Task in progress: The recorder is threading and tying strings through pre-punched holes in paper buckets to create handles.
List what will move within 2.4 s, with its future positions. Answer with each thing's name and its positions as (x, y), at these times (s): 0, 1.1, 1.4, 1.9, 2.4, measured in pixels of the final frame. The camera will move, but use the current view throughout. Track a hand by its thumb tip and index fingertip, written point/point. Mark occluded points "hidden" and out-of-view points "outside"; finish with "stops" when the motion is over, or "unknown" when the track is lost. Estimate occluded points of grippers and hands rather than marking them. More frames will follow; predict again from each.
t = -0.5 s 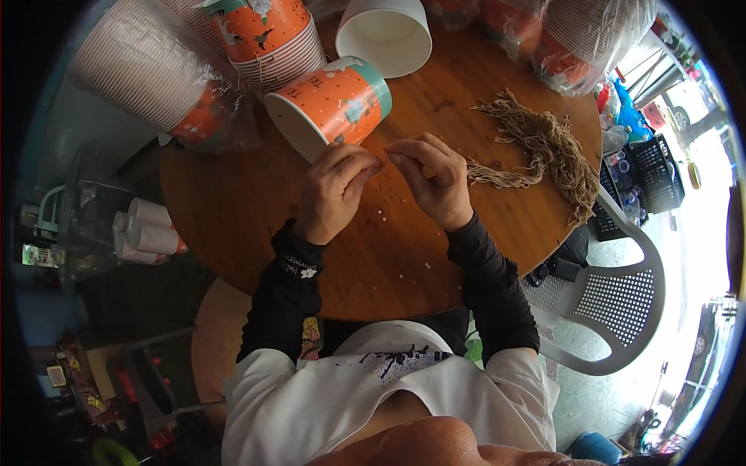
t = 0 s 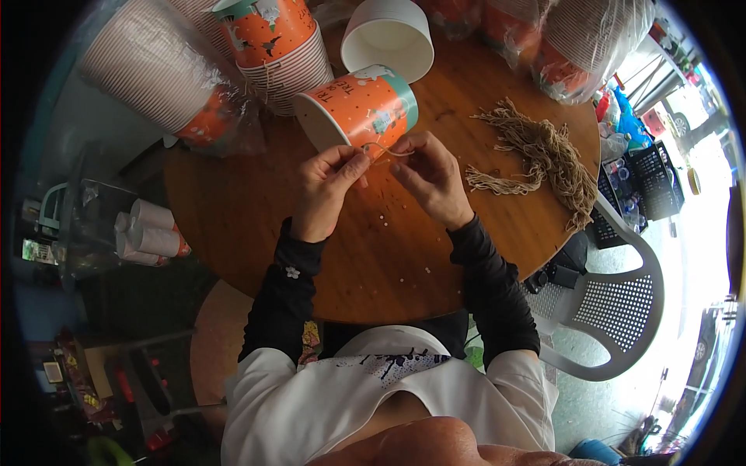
orange patterned paper bucket with teal band: (357, 111) (368, 116) (366, 118) (366, 108) (374, 98)
single tan twine string: (382, 149) (376, 166) (372, 169) (373, 178) (386, 192)
left hand: (365, 158)/(371, 158) (356, 171)/(349, 164) (338, 159)/(334, 156) (351, 142)/(355, 140) (358, 144)/(355, 141)
right hand: (395, 165)/(397, 148) (386, 167)/(389, 162) (381, 164)/(382, 156) (365, 146)/(366, 141) (367, 139)/(371, 138)

